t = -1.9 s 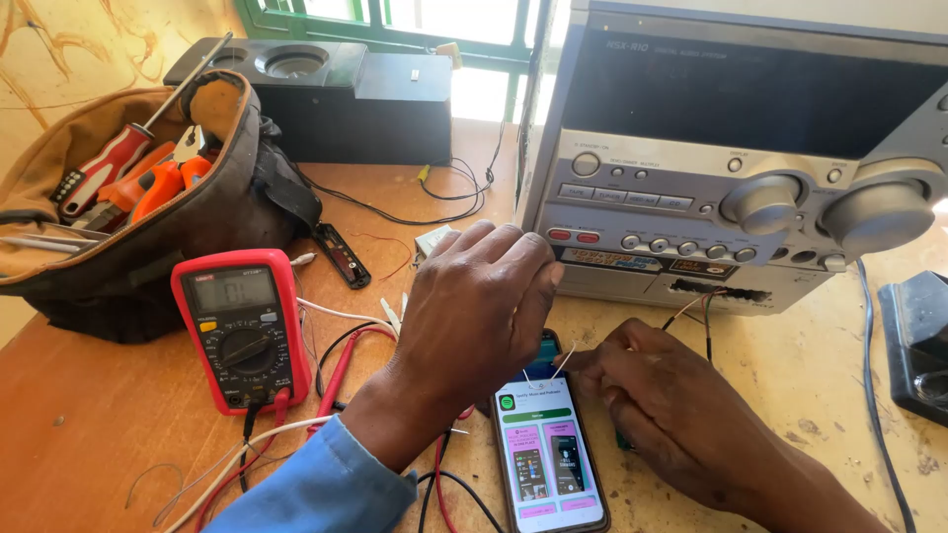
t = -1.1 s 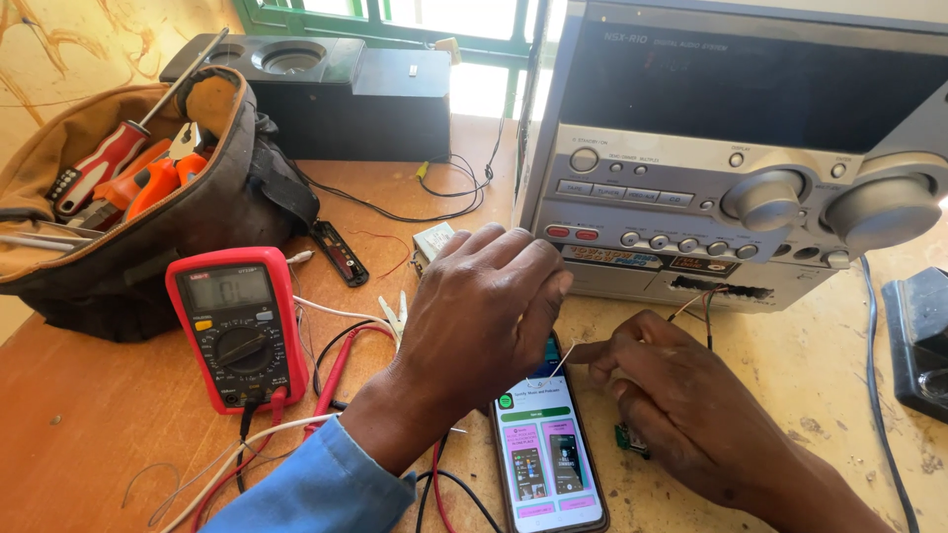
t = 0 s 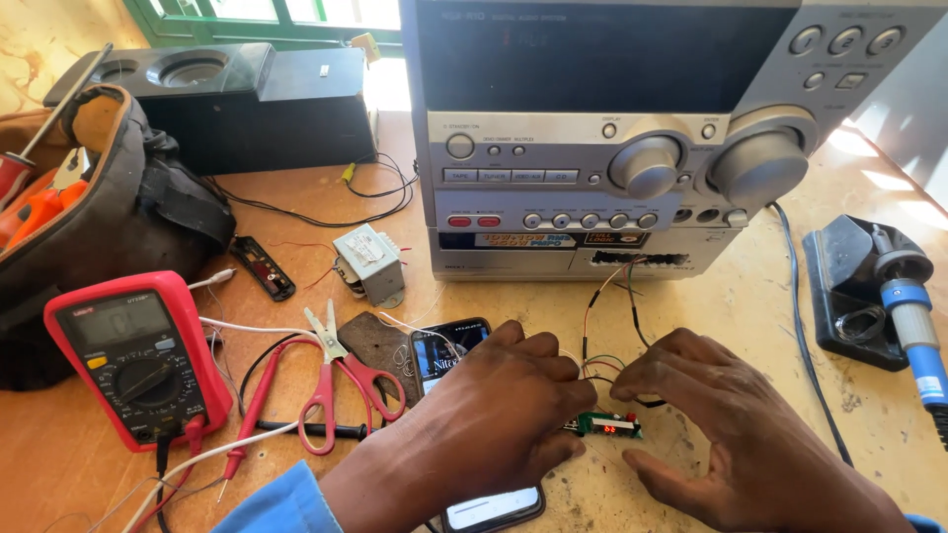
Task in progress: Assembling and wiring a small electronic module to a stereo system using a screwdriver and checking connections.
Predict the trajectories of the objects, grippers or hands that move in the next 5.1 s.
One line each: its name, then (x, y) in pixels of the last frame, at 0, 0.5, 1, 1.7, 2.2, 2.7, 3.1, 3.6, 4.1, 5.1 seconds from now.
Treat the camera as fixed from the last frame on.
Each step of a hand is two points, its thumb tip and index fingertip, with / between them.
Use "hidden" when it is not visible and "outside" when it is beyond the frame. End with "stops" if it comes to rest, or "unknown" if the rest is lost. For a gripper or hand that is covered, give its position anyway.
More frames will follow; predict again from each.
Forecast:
small green circuit module with LED display: (604, 425) (606, 427) (614, 415) (610, 408) (612, 410) (642, 406) (668, 402) (624, 391) (613, 389) (612, 370)
thin white wire: (430, 333) (430, 333) (430, 333) (430, 333) (503, 318) (837, 384) (757, 287) (708, 280) stops
left hand: (579, 454)/(574, 415) (568, 440)/(568, 415) (562, 436)/(570, 418) (540, 377)/(520, 352) (442, 286)/(425, 311) (734, 422)/(803, 372) (687, 339)/(704, 305) (600, 412)/(606, 391) (575, 410)/(597, 384) (551, 403)/(581, 379)
right hand: (620, 452)/(614, 400) (602, 447)/(604, 411) (615, 426)/(611, 407) (627, 422)/(628, 400) (630, 418)/(629, 401) (629, 437)/(622, 414) (644, 414)/(642, 384) (636, 403)/(639, 381) (636, 404)/(643, 404) (626, 391)/(644, 356)

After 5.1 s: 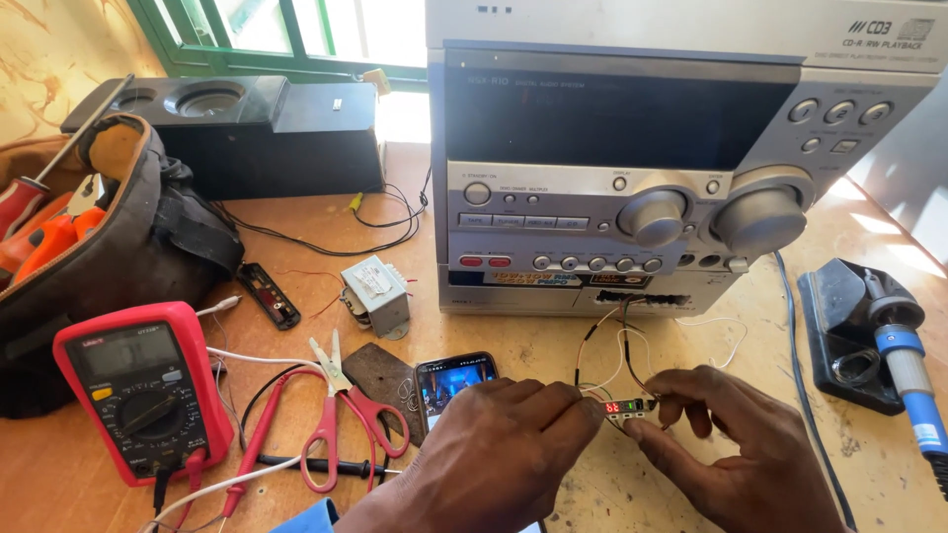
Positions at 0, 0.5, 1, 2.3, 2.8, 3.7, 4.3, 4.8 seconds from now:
small green circuit module with LED display: (618, 409) (619, 403) (620, 411) (624, 414) (624, 412) (636, 452) (618, 450) (618, 450)
thin white wire: (708, 321) (708, 321) (708, 321) (708, 321) (708, 321) (708, 321) (708, 321) (646, 370)
left hand: (557, 441)/(588, 417) (585, 429)/(587, 422) (600, 453)/(596, 442) (592, 440)/(599, 421) (592, 434)/(596, 426) (598, 486)/(612, 456) (564, 392)/(559, 402) (581, 408)/(578, 376)
right hand: (631, 430)/(649, 395) (636, 424)/(638, 397) (638, 425)/(632, 385) (635, 436)/(628, 398) (638, 432)/(630, 397) (646, 405)/(647, 406) (701, 359)/(698, 368) (663, 373)/(654, 360)

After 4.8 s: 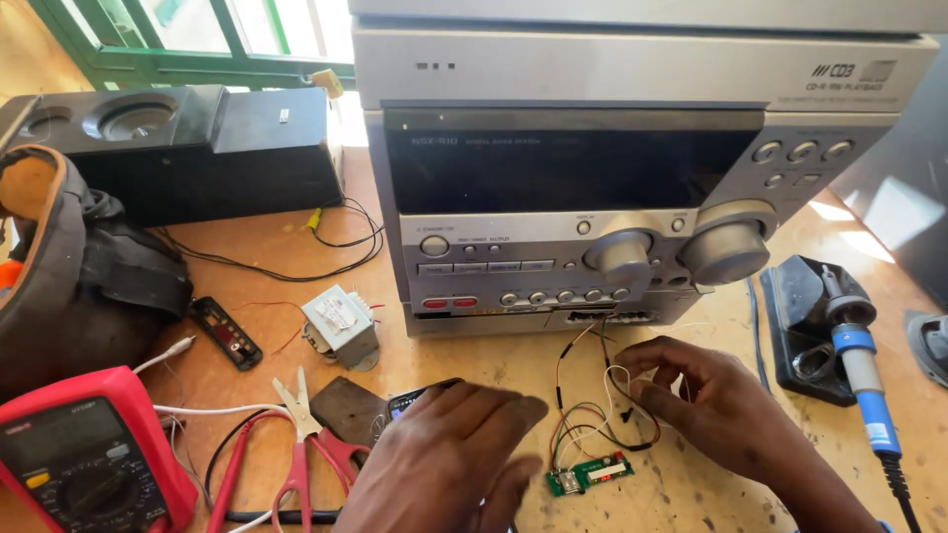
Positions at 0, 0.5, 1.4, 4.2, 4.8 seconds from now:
black plastic module faceplate: (225, 333) (225, 333) hidden (207, 369) (60, 430)
thin white wire: (610, 382) (605, 361) (670, 372) stops
left hand: (544, 457)/(542, 413) (461, 497)/(455, 448) (256, 329)/(265, 337) (263, 499)/(261, 448) outside/(121, 443)
right hand: (627, 385)/(618, 369) (635, 374)/(626, 359) outside/(499, 418) unknown

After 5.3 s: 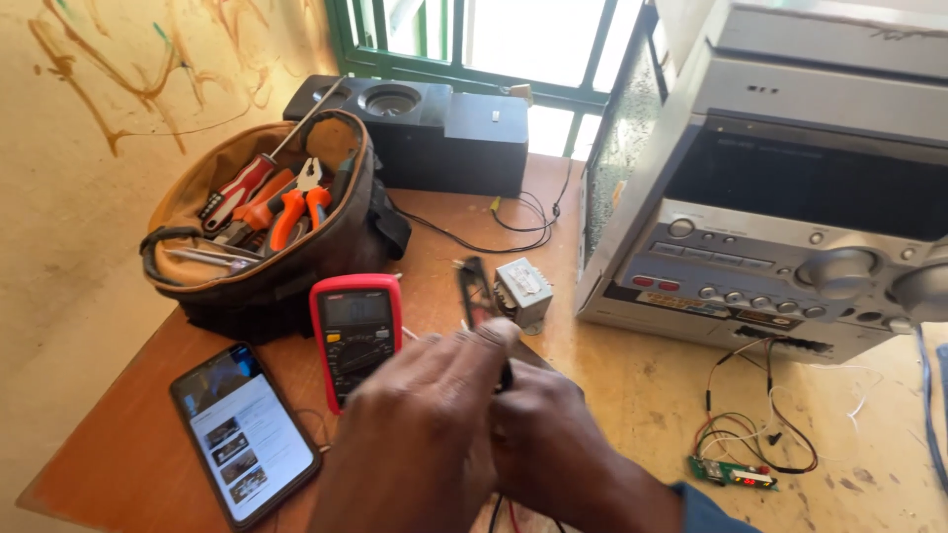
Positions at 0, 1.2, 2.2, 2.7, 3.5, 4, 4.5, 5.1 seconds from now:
black plastic module faceplate: (480, 303) (666, 386) (432, 311) (229, 259) (227, 233) (241, 235) (242, 236) (287, 241)
left hand: (472, 402)/(511, 329) (678, 362)/(672, 348) (436, 309)/(437, 291) (212, 250)/(218, 238) (241, 239)/(252, 247) (256, 243)/(261, 249) (258, 237)/(259, 247) (328, 256)/(302, 248)
right hand: (469, 427)/(494, 436) (682, 409)/(652, 432) (485, 286)/(476, 301) (363, 222)/(362, 240) (349, 217)/(368, 209) (355, 191)/(356, 207) (356, 182)/(350, 194) (394, 88)/(395, 133)

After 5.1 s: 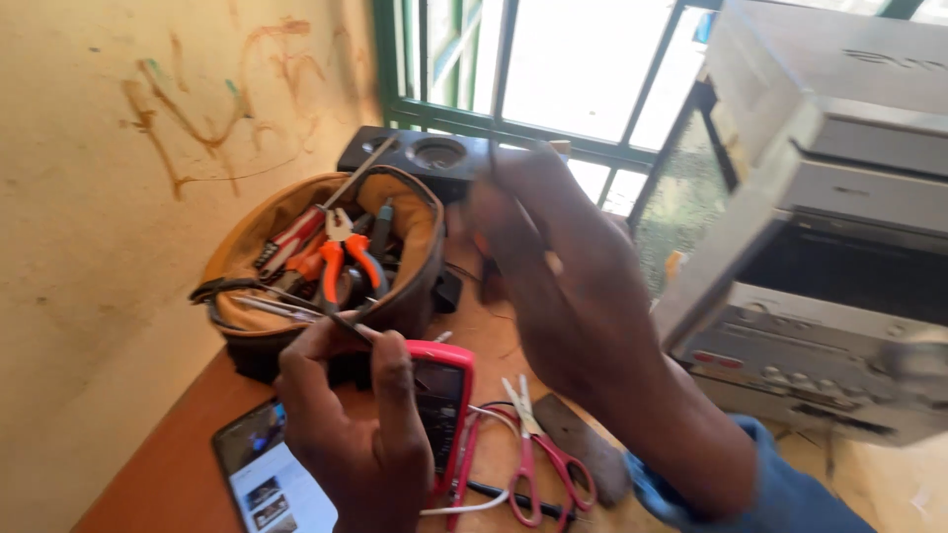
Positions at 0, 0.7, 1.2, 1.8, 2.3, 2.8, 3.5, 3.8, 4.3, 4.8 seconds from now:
black plastic module faceplate: (353, 327) (687, 472) (695, 502) (681, 516) (682, 521) (681, 521) (678, 518) (678, 519) (674, 523) (660, 523)
orange and black screwdriver: (486, 244) (905, 503) (895, 487) (887, 496) (877, 495) (874, 495) (876, 495) (874, 497) (865, 490) (840, 478)
left hand: (394, 345)/(365, 332) (697, 435)/(709, 412) (696, 450)/(728, 445) (693, 447)/(704, 462) (698, 451)/(707, 467) (700, 452)/(707, 468) (695, 450)/(705, 466) (696, 450)/(705, 465) (694, 454)/(694, 475) (689, 452)/(684, 471)
right hand: (487, 200)/(479, 237) (868, 514)/(835, 466) (886, 512)/(937, 469) (894, 509)/outside (863, 501)/(927, 473) (858, 501)/(927, 472) (864, 509)/(930, 483) (861, 506)/(919, 482) (854, 507)/(900, 480) (841, 479)/(853, 458)

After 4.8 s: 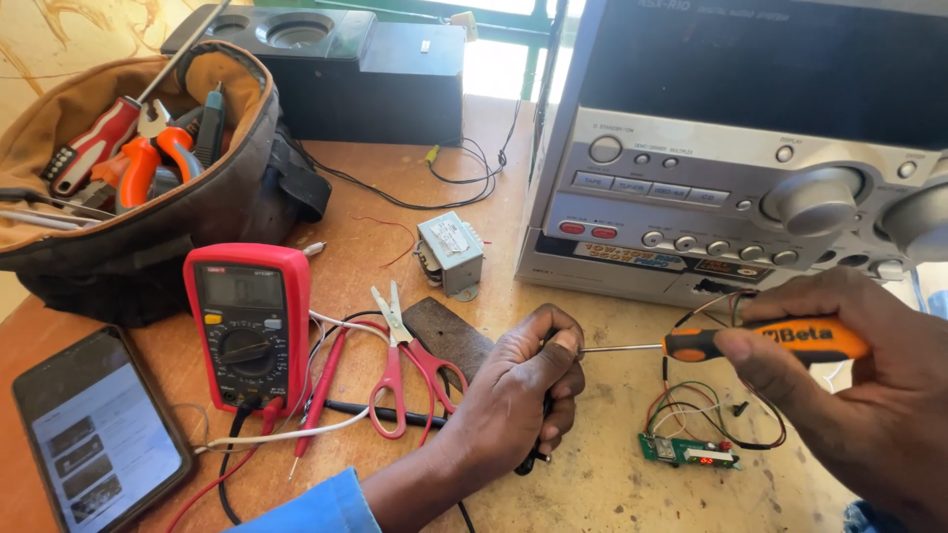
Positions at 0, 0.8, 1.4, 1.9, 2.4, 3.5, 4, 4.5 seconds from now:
black plastic module faceplate: (539, 415) (537, 408) (533, 421) (537, 432) (535, 427) (535, 430) (550, 357) (548, 375)
orange and black screwdriver: (733, 343) (713, 338) (713, 341) (720, 344) (716, 343) (720, 354) (732, 340) (651, 332)
right hand: (731, 344)/(752, 320) (714, 347)/(712, 321) (712, 343)/(726, 338) (703, 356)/(724, 337) (703, 369)/(719, 331) (706, 375)/(696, 340) (729, 356)/(698, 319) (629, 360)/(655, 381)

